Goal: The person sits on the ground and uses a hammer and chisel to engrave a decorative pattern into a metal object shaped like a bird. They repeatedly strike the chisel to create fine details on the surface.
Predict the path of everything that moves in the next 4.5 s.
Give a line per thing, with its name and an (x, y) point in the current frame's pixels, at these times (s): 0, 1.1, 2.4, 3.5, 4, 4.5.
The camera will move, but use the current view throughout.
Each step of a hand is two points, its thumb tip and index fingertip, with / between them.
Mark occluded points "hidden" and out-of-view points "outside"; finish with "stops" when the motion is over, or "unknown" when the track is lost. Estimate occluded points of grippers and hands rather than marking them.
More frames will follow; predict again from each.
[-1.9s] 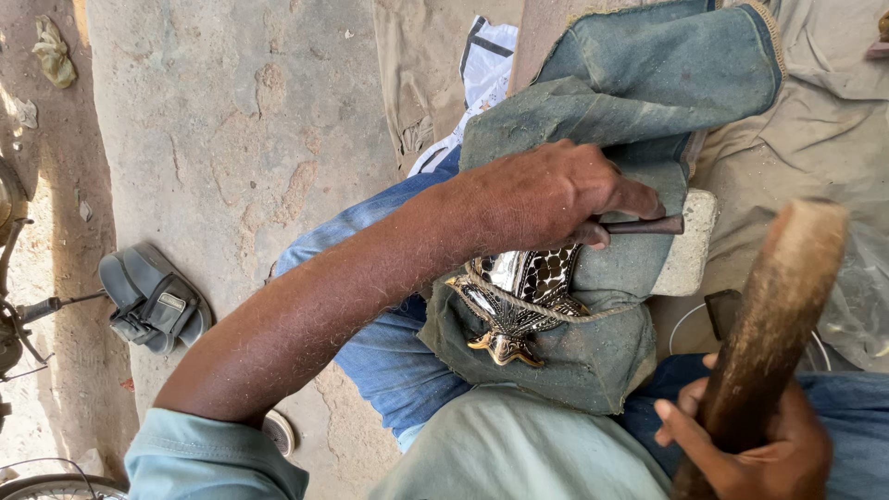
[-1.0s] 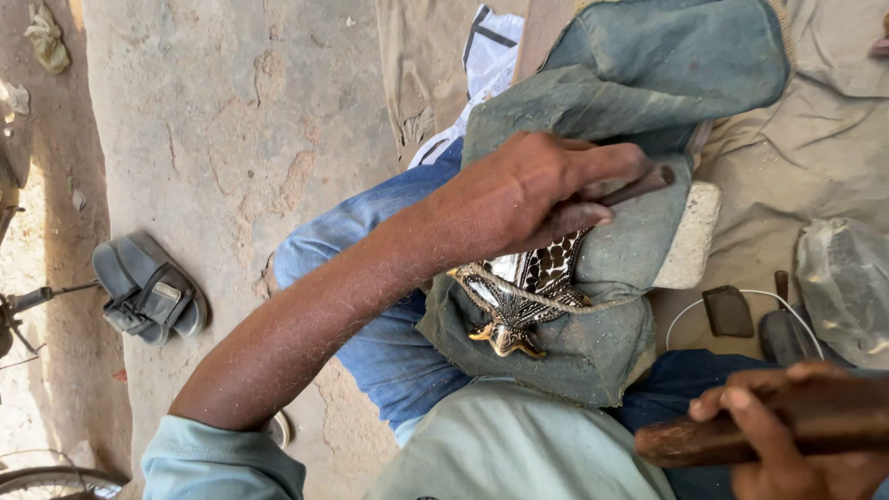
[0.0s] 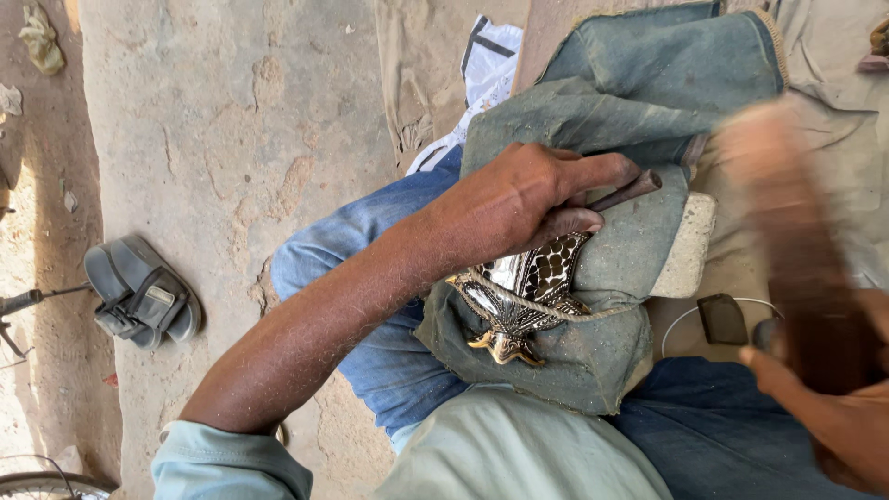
metal chisel: (614, 197) (600, 165) (582, 242) stops
wooden mallet stick: (795, 271) (877, 341) (878, 350) (791, 295) (880, 279) (851, 281)
left hand: (609, 228)/(641, 170) (595, 201)/(597, 155) (574, 270)/(591, 221) (578, 267)/(603, 214) stops
right hand: (751, 380)/(768, 354) (788, 282)/(816, 303) (778, 355)/(806, 333) (780, 366)/(812, 355) (768, 356)/(797, 346) (755, 362)/(786, 359)

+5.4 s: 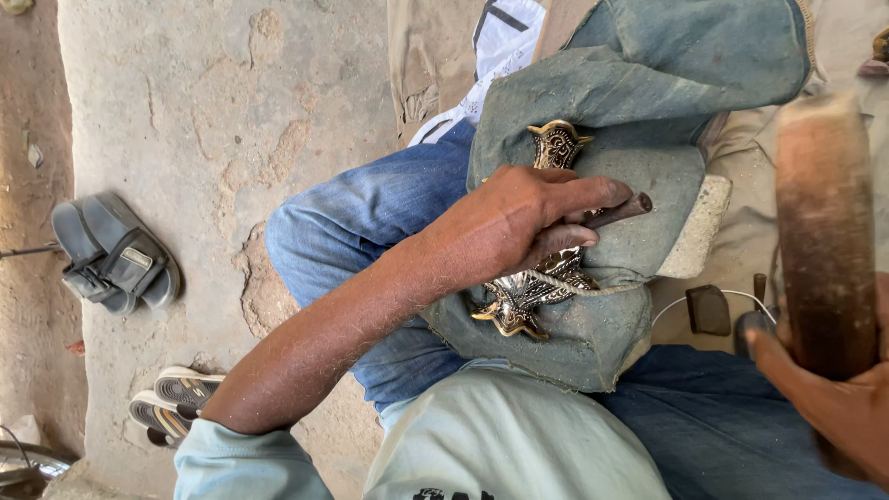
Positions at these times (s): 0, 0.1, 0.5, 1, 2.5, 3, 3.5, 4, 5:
wooden mallet stick: (827, 264) (767, 285) (763, 285) (856, 291) (761, 290) (845, 375) (862, 360) (830, 283) (794, 282)
right hand: (758, 348)/(791, 349) (747, 345)/(777, 323) (752, 339)/(776, 339) (759, 345)/(783, 361) (750, 354)/(790, 333) (777, 351)/(808, 319) (754, 360)/(790, 322) (749, 360)/(784, 328) (761, 366)/(780, 343)

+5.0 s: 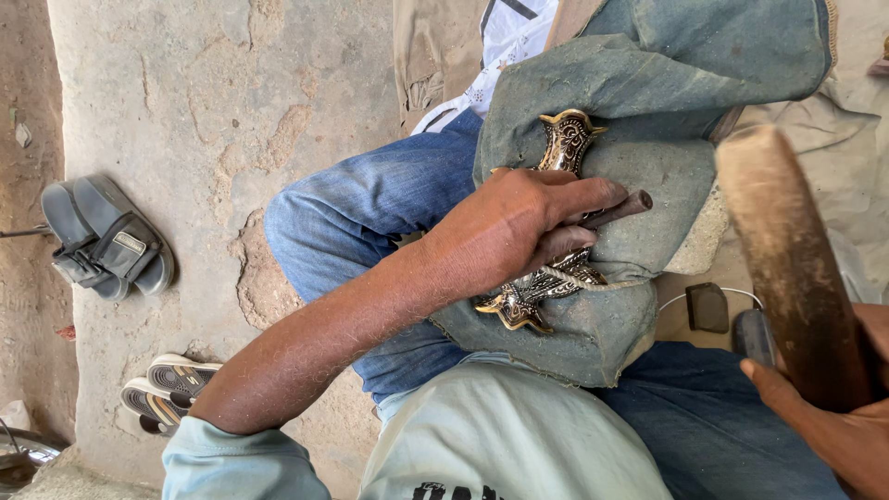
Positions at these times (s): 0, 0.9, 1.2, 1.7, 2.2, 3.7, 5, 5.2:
wooden mallet stick: (795, 285) (847, 287) (766, 281) (786, 273) (805, 266) (825, 273) (868, 278) (803, 279)
right hand: (760, 368)/(779, 346) (762, 342)/(796, 344) (759, 351)/(792, 340) (758, 385)/(763, 341) (774, 347)/(808, 339) (781, 359)/(804, 354) (778, 359)/(804, 351) (767, 356)/(791, 338)

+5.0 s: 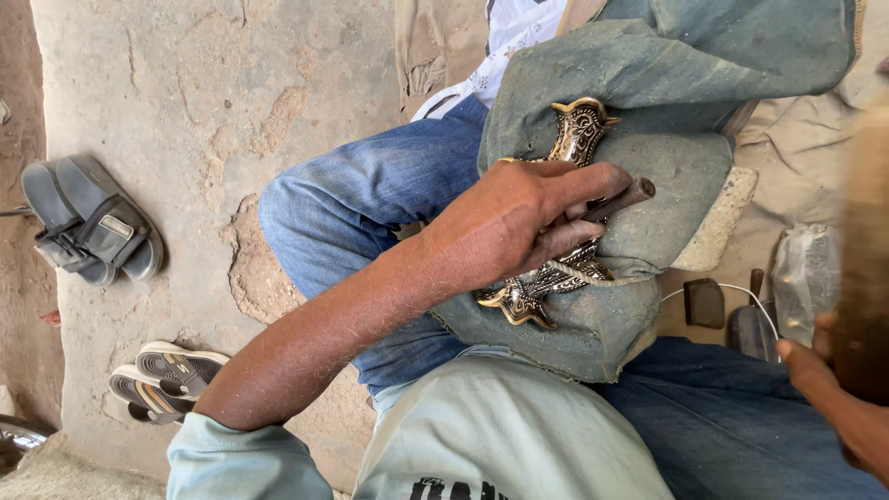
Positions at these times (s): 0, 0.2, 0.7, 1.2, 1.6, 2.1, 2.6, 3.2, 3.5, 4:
metal chisel: (611, 206) (615, 210) (611, 209) (612, 211) (452, 196) (499, 226) (594, 215) (611, 220) (498, 172) (644, 193)
wooden mallet stick: (864, 278) (801, 278) (844, 270) (867, 283) (855, 371) (802, 363) (766, 395) (745, 261) (801, 360) (810, 325)
left hand: (598, 238)/(620, 187) (603, 237)/(636, 178) (596, 236)/(625, 178) (602, 237)/(636, 178) (479, 220)/(459, 167) (519, 250)/(504, 225) (587, 243)/(608, 189) (605, 240)/(634, 191) (521, 207)/(504, 157) (635, 226)/(662, 181)
right hand: (773, 356)/(798, 349) (764, 354)/(787, 336) (756, 335)/(780, 330) (763, 348)/(787, 351) (835, 336)/(846, 310) (763, 325)/(786, 315) (746, 328)/(752, 324) (771, 318)/(768, 306) (821, 321)/(838, 296) (769, 334)/(809, 297)

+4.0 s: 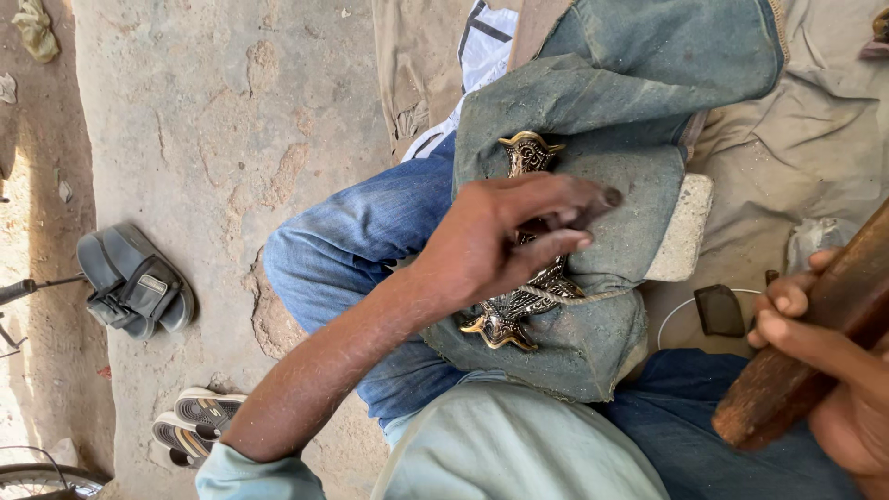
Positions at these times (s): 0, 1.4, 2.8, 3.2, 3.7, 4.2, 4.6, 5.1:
metal chisel: (586, 212) (628, 220) (610, 194) (619, 205) (628, 212) (629, 209) (633, 214) (624, 215)
wooden mallet stick: (827, 326) (817, 318) (835, 340) (840, 284) (827, 389) (808, 403) (817, 419) (821, 398)
left hand: (585, 243)/(598, 200) (611, 246)/(655, 194) (597, 228)/(610, 182) (602, 231)/(633, 183) (615, 233)/(645, 189) (607, 231)/(649, 188) (618, 238)/(643, 191) (605, 238)/(640, 194)
right hand: (782, 338)/(822, 296) (715, 379)/(745, 358) (745, 380)/(768, 352) (756, 351)/(776, 349) (752, 360)/(769, 364) (756, 393)/(742, 378) (768, 363)/(784, 383) (758, 371)/(779, 378)

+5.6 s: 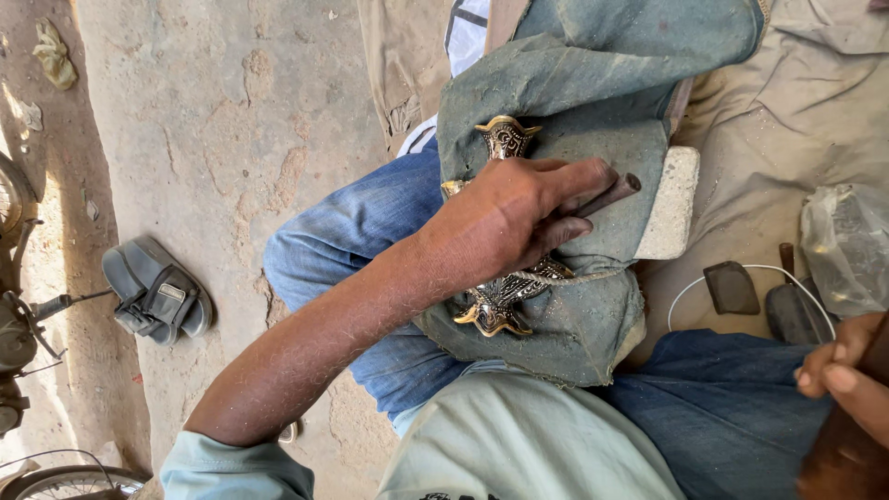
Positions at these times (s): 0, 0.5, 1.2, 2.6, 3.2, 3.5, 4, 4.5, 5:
metal chisel: (603, 199) (607, 202) (611, 238) (619, 254) (624, 257) (624, 259) (621, 262) (623, 264) (547, 213)
wooden mallet stick: (854, 424) (842, 272) (800, 335) (763, 348) (733, 347) (804, 360) (779, 336) (767, 330) (807, 356)
left hand: (587, 227)/(607, 178) (589, 229)/(623, 176) (592, 261)/(638, 211) (594, 279)/(652, 234) (592, 282)/(658, 241) (588, 287)/(661, 244) (591, 287)/(664, 251) (595, 285)/(667, 250) (554, 244)/(558, 193)
right hand: (786, 357)/(813, 362) (769, 366)/(805, 367) (697, 415)/(734, 379) (688, 410)/(733, 367) (668, 413)/(701, 376) (678, 389)/(715, 383) (680, 389)/(715, 368) (671, 392)/(707, 365) (736, 385)/(772, 345)

